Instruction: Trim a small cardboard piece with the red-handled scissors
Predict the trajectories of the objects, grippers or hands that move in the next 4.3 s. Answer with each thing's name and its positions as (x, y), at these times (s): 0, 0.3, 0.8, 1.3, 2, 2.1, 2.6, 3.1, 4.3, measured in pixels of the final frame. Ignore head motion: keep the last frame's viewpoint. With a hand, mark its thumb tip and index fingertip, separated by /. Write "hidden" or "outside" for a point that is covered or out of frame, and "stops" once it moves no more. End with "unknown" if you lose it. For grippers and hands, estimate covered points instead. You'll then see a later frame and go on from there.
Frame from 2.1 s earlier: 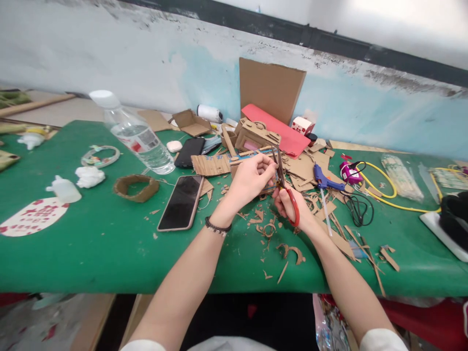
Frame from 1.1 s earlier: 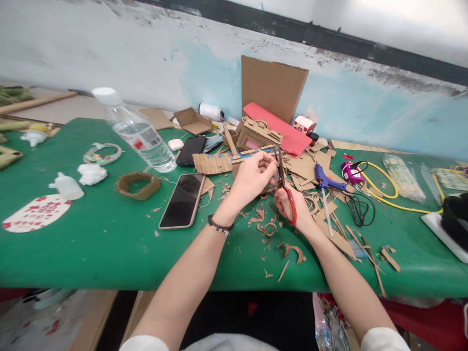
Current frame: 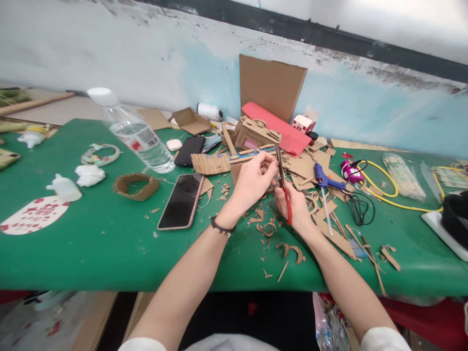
red-handled scissors: (283, 182) (282, 183) (283, 183) (282, 184) (281, 185) (281, 186) (315, 174) (313, 175) (308, 173)
small cardboard piece: (277, 164) (275, 163) (277, 164) (278, 164) (275, 164) (273, 163) (291, 177) (295, 179) (222, 187)
left hand: (278, 164)/(276, 167) (276, 161)/(273, 166) (279, 162)/(275, 167) (278, 164)/(276, 168) (275, 163)/(273, 167) (274, 162)/(272, 165) (295, 177)/(290, 181) (301, 181)/(294, 182) (221, 187)/(223, 188)
right hand: (274, 189)/(280, 197) (272, 190)/(280, 199) (276, 189)/(273, 196) (274, 189)/(275, 197) (272, 189)/(278, 196) (272, 190)/(279, 196) (294, 177)/(291, 176) (294, 177)/(294, 180) (296, 174)/(294, 179)

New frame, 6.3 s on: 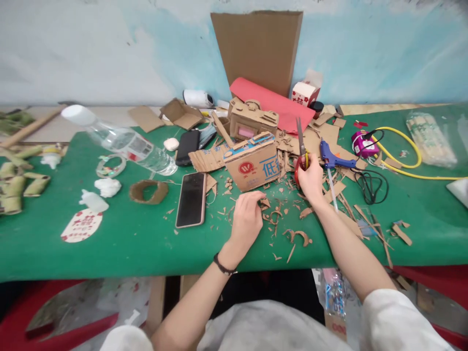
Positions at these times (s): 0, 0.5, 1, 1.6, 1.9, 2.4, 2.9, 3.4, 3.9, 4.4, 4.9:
red-handled scissors: (302, 156) (320, 155) (308, 163) (306, 164) (304, 164) (304, 166) (303, 165) (293, 170) (300, 168) stops
small cardboard scrap: (264, 203) (270, 206) (295, 151) (308, 145) (306, 144) (306, 145) (303, 144) (286, 148) (297, 141) (299, 141) (296, 147)
left hand: (256, 203)/(265, 196) (269, 207)/(270, 202) (299, 152)/(295, 140) (311, 145)/(298, 147) (309, 146)/(297, 148) (308, 145)/(300, 150) (305, 144)/(298, 149) (288, 149)/(283, 152) (300, 143)/(297, 148) (301, 143)/(297, 148) (295, 149)/(292, 151)
right hand: (296, 161)/(300, 162) (309, 154)/(313, 156) (301, 174)/(292, 167) unknown

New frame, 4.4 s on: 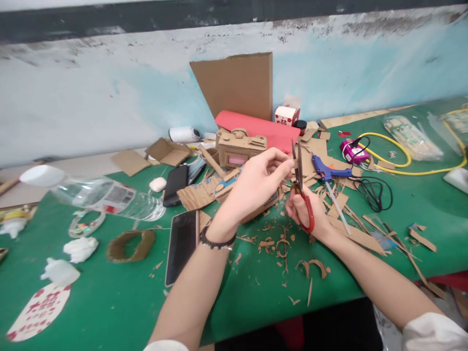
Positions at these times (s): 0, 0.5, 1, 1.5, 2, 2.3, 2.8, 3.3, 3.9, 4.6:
small cardboard scrap: (294, 163) (292, 169) (297, 166) (287, 171) (284, 172) (294, 168) (285, 171) (282, 162) (286, 167) (299, 167)
left hand: (297, 165)/(292, 169) (291, 171)/(288, 173) (299, 168)/(295, 174) (288, 174)/(285, 180) (283, 171)/(281, 180) (295, 169)/(293, 177) (286, 171)/(284, 180) (282, 162)/(281, 172) (286, 166)/(284, 175) (304, 167)/(296, 176)

